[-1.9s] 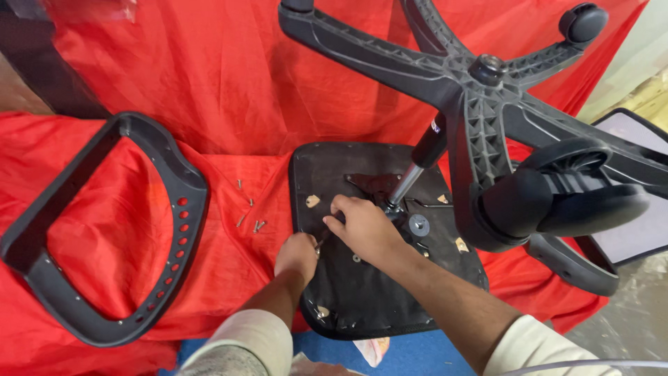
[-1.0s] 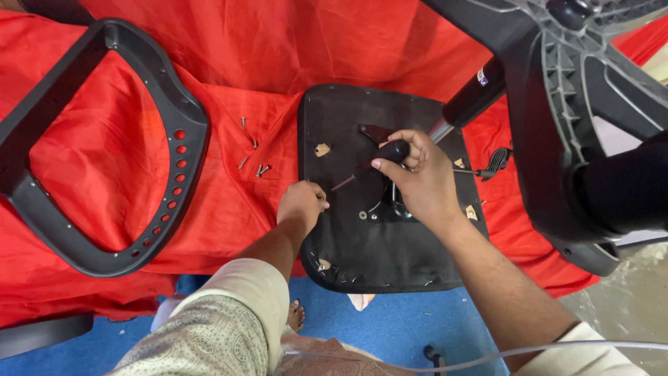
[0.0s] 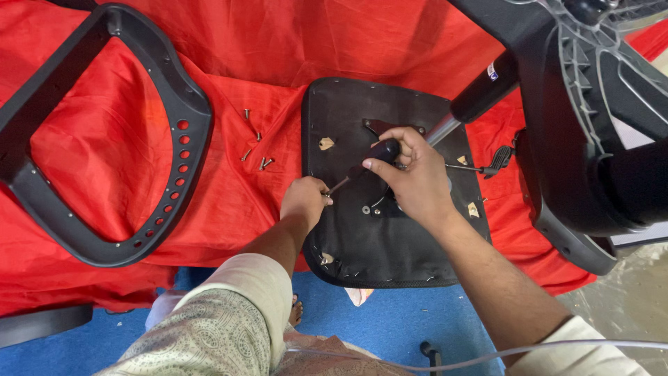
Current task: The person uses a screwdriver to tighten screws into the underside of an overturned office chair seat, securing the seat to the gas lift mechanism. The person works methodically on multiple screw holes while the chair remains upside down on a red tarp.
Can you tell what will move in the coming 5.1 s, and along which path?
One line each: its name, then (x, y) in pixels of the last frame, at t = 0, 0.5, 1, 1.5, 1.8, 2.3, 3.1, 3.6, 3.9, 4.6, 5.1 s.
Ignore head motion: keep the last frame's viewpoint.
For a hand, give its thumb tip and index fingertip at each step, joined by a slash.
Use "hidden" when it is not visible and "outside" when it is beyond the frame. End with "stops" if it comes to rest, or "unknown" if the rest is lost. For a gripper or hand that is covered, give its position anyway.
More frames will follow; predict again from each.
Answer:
black-handled screwdriver: (363, 167) (362, 167) (360, 172) (362, 169) (353, 169) (353, 171) (341, 167) (336, 168) (341, 170) (354, 168) (354, 175)
left hand: (331, 201)/(328, 194) (330, 200)/(328, 193) (329, 199)/(330, 192) (325, 191)/(328, 191) (324, 193)/(329, 192) (327, 203)/(329, 198) (323, 210)/(319, 202) (318, 203)/(318, 205) (318, 202)/(318, 202) (332, 207)/(329, 201) (330, 191)/(330, 196)
right hand: (368, 163)/(378, 142) (365, 164)/(374, 142) (357, 156)/(367, 139) (364, 150)/(375, 134) (352, 150)/(357, 141) (351, 148)/(360, 130) (342, 150)/(352, 133) (344, 153)/(356, 133) (349, 151)/(362, 142) (354, 151)/(360, 133) (349, 158)/(353, 134)

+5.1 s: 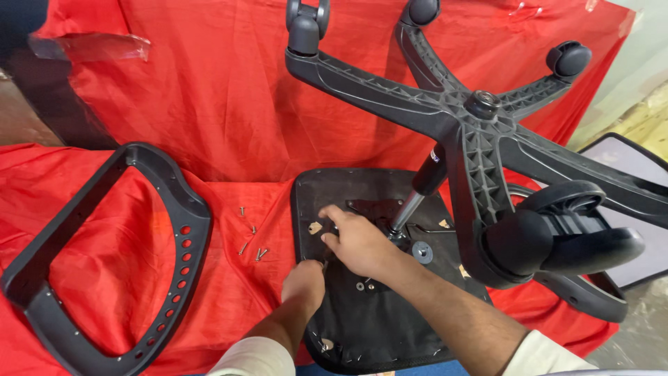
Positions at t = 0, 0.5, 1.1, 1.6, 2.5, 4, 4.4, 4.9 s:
left hand: (319, 266)/(321, 270) (314, 275)/(317, 275) (319, 280)/(318, 275) (317, 273)/(320, 274) (318, 277)/(320, 279) (318, 278)/(320, 272) (316, 285)/(320, 274) (318, 305)/(318, 275)
right hand: (323, 237)/(323, 214) (323, 232)/(327, 217) (321, 235)/(328, 221) (320, 232)/(332, 219) (325, 235)/(325, 197) (320, 238)/(321, 216) (329, 233)/(330, 214) (329, 233)/(333, 215)

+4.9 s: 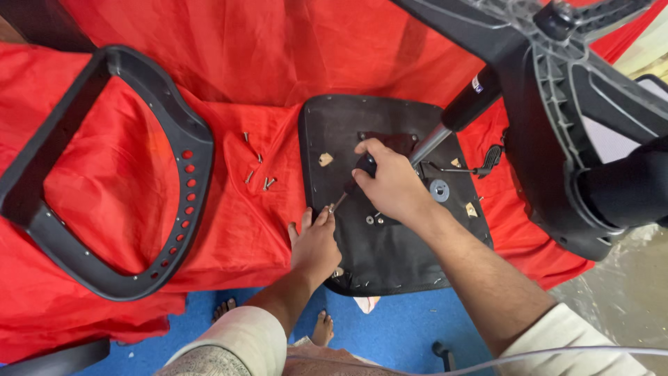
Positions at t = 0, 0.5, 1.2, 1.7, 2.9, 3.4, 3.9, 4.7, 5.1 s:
left hand: (327, 241)/(328, 213) (334, 243)/(336, 214) (338, 223)/(332, 219) (335, 223)/(330, 215) (332, 213)/(329, 209) (332, 214)/(327, 210) (331, 213)/(329, 210) (332, 218)/(329, 209) (328, 213)/(329, 211)
right hand: (355, 171)/(361, 152) (355, 170)/(362, 152) (351, 168)/(351, 142) (345, 169)/(347, 150) (365, 186)/(375, 171) (361, 186)/(372, 171) (364, 186)/(367, 169) (353, 179)/(369, 161) (354, 175)/(372, 174)

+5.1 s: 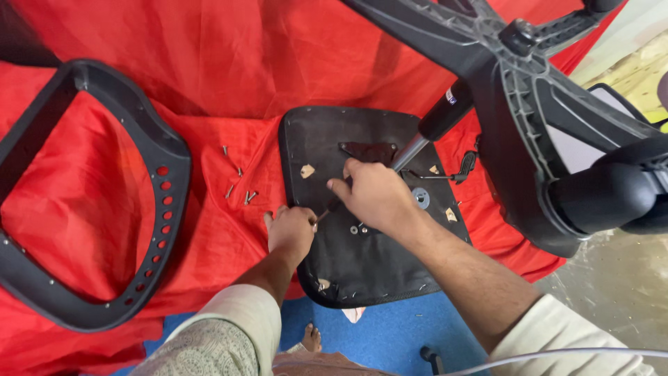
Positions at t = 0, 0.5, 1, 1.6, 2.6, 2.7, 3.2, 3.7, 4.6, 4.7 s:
right hand: (339, 188)/(356, 186) (332, 188)/(347, 184) (333, 189)/(349, 190) (341, 193)/(351, 175) (343, 190)/(350, 171) (346, 187)/(352, 164) (341, 185)/(345, 167) (341, 193)/(344, 174) (336, 187)/(351, 185) (338, 187)/(343, 173)

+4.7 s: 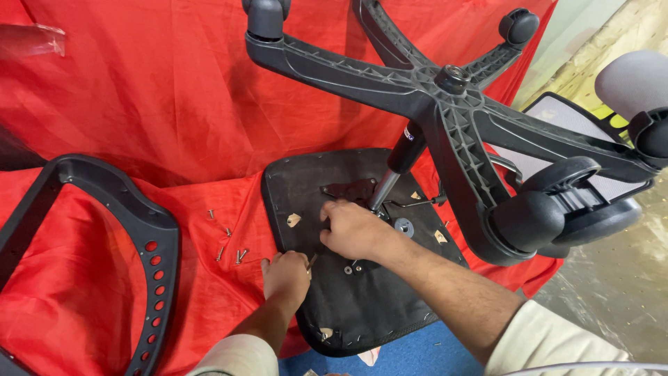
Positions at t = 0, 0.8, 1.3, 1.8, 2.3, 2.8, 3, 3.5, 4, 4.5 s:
right hand: (318, 233)/(322, 217) (311, 237)/(326, 230) (317, 231)/(331, 225) (317, 230)/(332, 227) (317, 233)/(329, 226) (319, 232)/(335, 224) (323, 233)/(328, 221) (317, 233)/(332, 216) (318, 231)/(337, 220) (317, 239)/(333, 229)

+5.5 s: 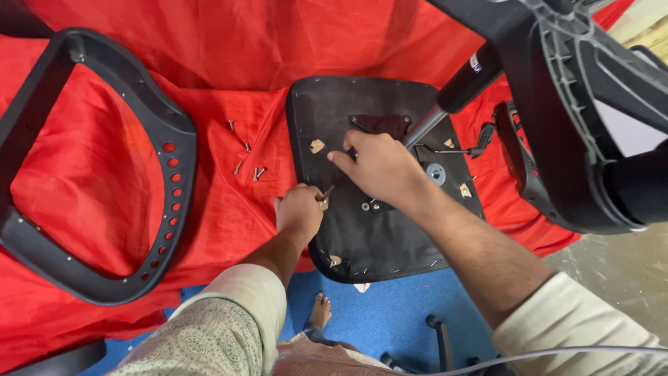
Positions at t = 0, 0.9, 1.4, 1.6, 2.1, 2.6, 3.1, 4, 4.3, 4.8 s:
right hand: (338, 158)/(353, 157) (348, 165)/(363, 158) (341, 171)/(364, 162) (337, 164)/(342, 142) (346, 167)/(348, 151) (341, 163)/(343, 142) (350, 170)/(352, 148) (341, 167)/(342, 149) (342, 170)/(360, 164) (349, 169)/(363, 168)

